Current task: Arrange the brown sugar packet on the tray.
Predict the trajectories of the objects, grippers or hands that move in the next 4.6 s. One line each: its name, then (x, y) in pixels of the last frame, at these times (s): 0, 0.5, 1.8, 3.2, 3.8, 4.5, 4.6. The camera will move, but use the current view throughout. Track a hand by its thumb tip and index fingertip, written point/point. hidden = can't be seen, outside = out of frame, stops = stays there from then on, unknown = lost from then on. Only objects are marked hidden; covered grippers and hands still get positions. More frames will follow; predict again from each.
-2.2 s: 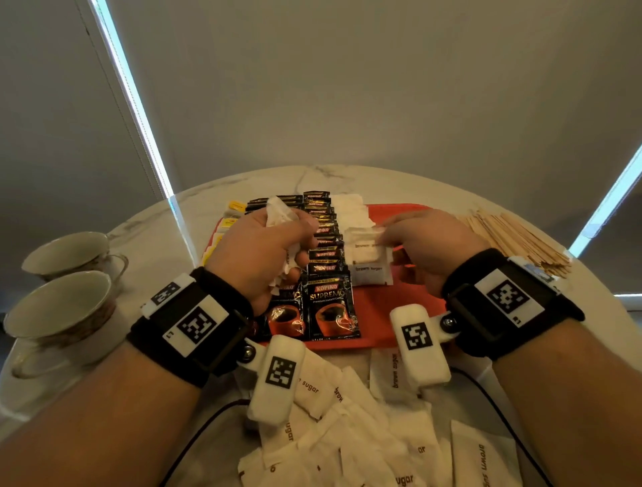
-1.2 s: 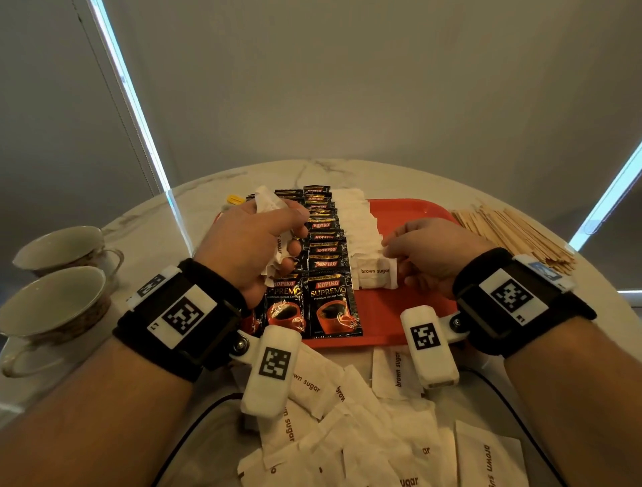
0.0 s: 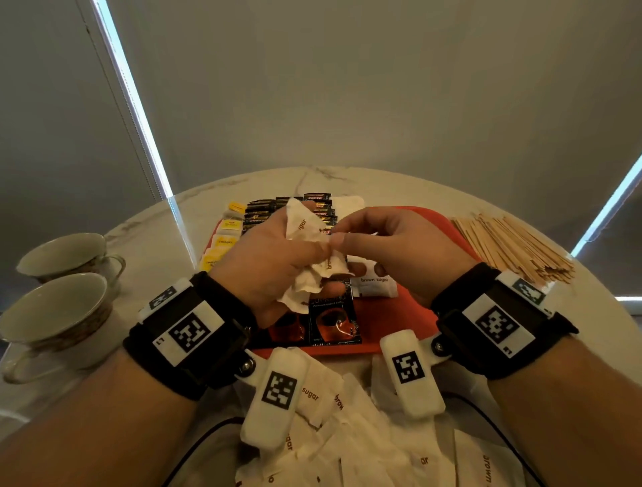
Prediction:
small bunch of brown sugar packets: (306, 251) (292, 229) (282, 247) (282, 250) (307, 290) (289, 232) (288, 235)
brown sugar packet: (326, 251) (325, 225) (378, 286) (360, 293) (376, 290) stops
left hand: (333, 246)/(328, 205) (338, 245)/(328, 230) (308, 209)/(318, 233) (307, 228)/(316, 229) (325, 278)/(345, 238) (332, 231)/(328, 241) (327, 226)/(329, 243)
right hand: (333, 236)/(333, 235) (347, 218)/(353, 222) (393, 266)/(383, 273) (365, 264)/(363, 284) (341, 228)/(337, 230) (343, 229)/(343, 229) (352, 220)/(346, 223)

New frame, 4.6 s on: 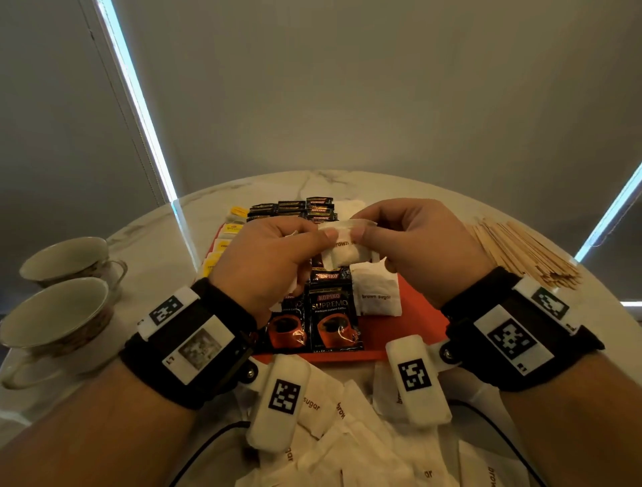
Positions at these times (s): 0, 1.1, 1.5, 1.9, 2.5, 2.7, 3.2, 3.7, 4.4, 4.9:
small bunch of brown sugar packets: (289, 240) (279, 271) (277, 273) (274, 273) (300, 251) (300, 233) (297, 236) (297, 234) (292, 242) (296, 244)
brown sugar packet: (344, 244) (378, 307) (374, 312) (363, 316) (378, 309) (378, 309) (378, 309) (378, 309) hidden hidden
brown sugar packet: hidden hidden hidden hidden hidden (323, 242) (335, 223) (337, 249) (388, 311) (379, 315)
left hand: (329, 231)/(331, 249) (306, 220)/(311, 231) (303, 217)/(310, 230) (301, 215)/(307, 226) (294, 268)/(310, 236) (314, 259)/(317, 225) (300, 235)/(294, 224) (331, 256)/(319, 228) (304, 243)/(295, 223) (305, 246)/(298, 226)
right hand: (354, 226)/(348, 228) (384, 300)/(380, 292) (372, 290)/(373, 297) (368, 296)/(367, 315) (315, 253)/(325, 254) (314, 266)/(326, 255) (348, 230)/(357, 223) (339, 258)/(339, 250) (398, 300)/(390, 298) (383, 295)/(378, 290)

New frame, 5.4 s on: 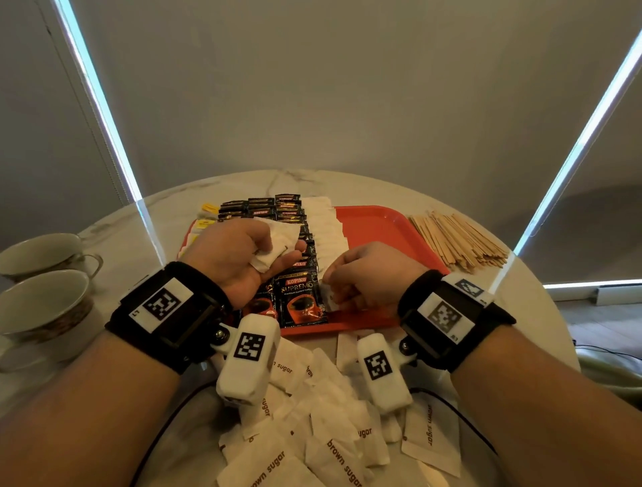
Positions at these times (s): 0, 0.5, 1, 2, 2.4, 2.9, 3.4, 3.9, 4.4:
small bunch of brown sugar packets: (276, 244) (282, 268) hidden hidden hidden hidden hidden hidden hidden
brown sugar packet: (332, 296) (346, 295) (346, 295) hidden hidden hidden hidden hidden hidden
brown sugar packet: hidden (302, 245) (323, 234) (344, 300) stops
brown sugar packet: hidden hidden hidden (263, 257) (260, 256) (260, 255) (256, 254) (254, 256) (257, 234)
left hand: (273, 249)/(278, 224) (292, 267)/(308, 215) (311, 231)/(314, 232) (288, 224)/(284, 225) (284, 221)/(281, 223) (281, 222)/(280, 223) (278, 224)/(276, 223) (264, 237)/(266, 220) (255, 251)/(254, 210)
right hand: (328, 281)/(325, 285) (308, 248)/(310, 250) (328, 233)/(326, 231) (359, 296)/(354, 292) (358, 281)/(357, 273) (363, 227)/(357, 226) (358, 213)/(355, 222) (363, 202)/(365, 214) (357, 192)/(362, 207)

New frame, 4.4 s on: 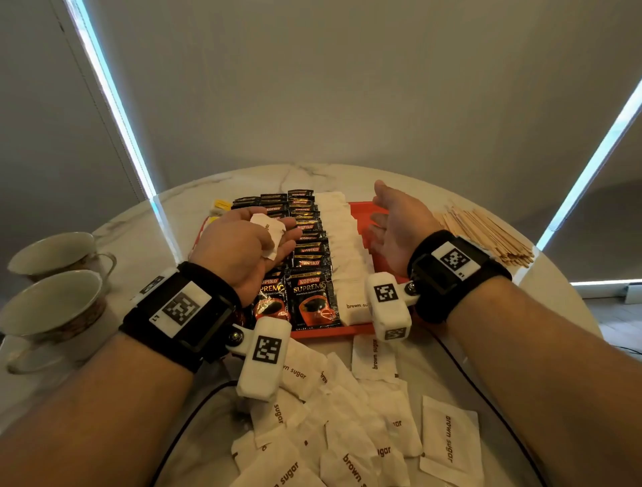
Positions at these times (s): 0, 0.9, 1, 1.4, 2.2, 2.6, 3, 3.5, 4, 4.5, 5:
brown sugar packet: (269, 233) (274, 223) (277, 220) (282, 207) (288, 205) (362, 194) (367, 204) (362, 204) (355, 202) (358, 206) (378, 230)
large bunch of brown sugar packets: (329, 414) (329, 414) (329, 414) (329, 414) (329, 414) (329, 414) (329, 414) (329, 414) (329, 414) (329, 414) (309, 387)
left hand: (267, 251)/(266, 208) (276, 237)/(270, 211) (279, 229)/(271, 212) (290, 217)/(276, 203) (281, 213)/(282, 183) (267, 216)/(262, 193) (258, 214)/(254, 195) (256, 213)/(252, 195) (254, 213)/(251, 195) (247, 198)/(246, 186) (305, 449)/(281, 367)
right hand: (373, 188)/(378, 203) (357, 172)/(354, 192) (363, 166)/(362, 182) (289, 210)/(292, 214) (306, 199)/(306, 203) (373, 193)/(372, 192) (381, 203)/(379, 206) (374, 203)/(376, 207) (376, 218)/(354, 212) (359, 202)/(356, 204) (301, 379)/(296, 336)

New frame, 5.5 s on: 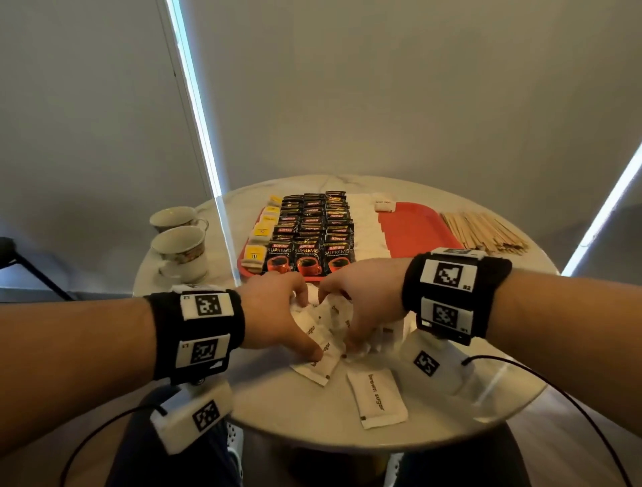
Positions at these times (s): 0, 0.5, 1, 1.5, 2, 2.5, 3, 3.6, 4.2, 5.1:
large bunch of brown sugar packets: (327, 323) (302, 302) (314, 231) (324, 206) (306, 199) (306, 197) (312, 200) (297, 192) (293, 195) (302, 206)
brown sugar packet: hidden hidden hidden hidden (327, 203) (335, 200) (341, 208) (338, 187) (388, 203) (382, 201)
left hand: (324, 359)/(309, 307) (277, 318)/(281, 276) (298, 228)/(314, 222) (330, 201)/(329, 193) (316, 191)/(315, 185) (321, 182)/(318, 183) (333, 209)/(324, 188) (317, 196)/(304, 181) (311, 194)/(296, 181) (311, 190)/(310, 190)
right hand: (345, 349)/(320, 301) (331, 297)/(335, 288) (324, 221)/(314, 212) (340, 194)/(346, 185) (332, 209)/(331, 200) (343, 199)/(341, 200) (343, 194)/(341, 203) (343, 201)/(346, 198) (399, 203)/(400, 202) (384, 194)/(382, 197)

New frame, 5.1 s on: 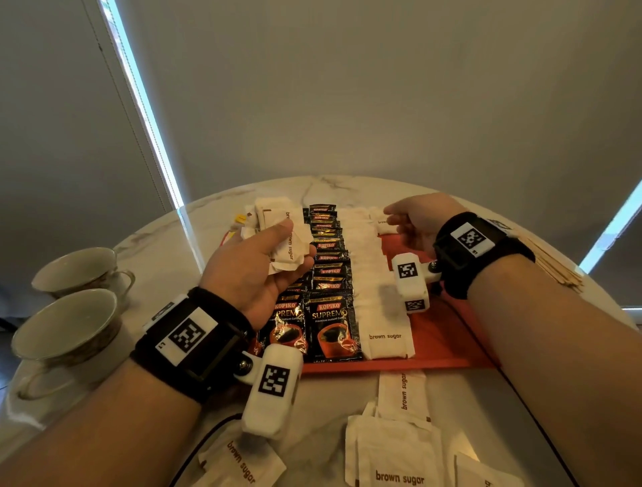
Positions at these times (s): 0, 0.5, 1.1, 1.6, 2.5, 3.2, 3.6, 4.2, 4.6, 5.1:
large bunch of brown sugar packets: (278, 231) (281, 229) (272, 227) (267, 225) (260, 223) (267, 228) (303, 249) (301, 245) (279, 237) (268, 235)
brown sugar packet: hidden (302, 251) (314, 238) (317, 226) (394, 227) (387, 231) hidden hidden hidden hidden
brown sugar packet: hidden hidden hidden hidden hidden hidden hidden (336, 211) (333, 251) (319, 227)
left hand: (288, 221)/(287, 217) (302, 223)/(299, 215) (304, 228)/(295, 214) (296, 223)/(284, 209) (284, 216)/(273, 206) (289, 219)/(283, 212) (321, 251)/(323, 237) (314, 246)/(317, 234) (313, 227)/(310, 217) (295, 220)/(290, 217)
right hand: (388, 213)/(385, 216) (304, 254)/(316, 254) (311, 236)/(316, 241) (334, 212)/(343, 222) (410, 225)/(412, 226) (397, 235)/(390, 240) (358, 198)/(352, 207) (347, 193)/(347, 198) (318, 224)/(322, 224) (306, 240)/(315, 234)

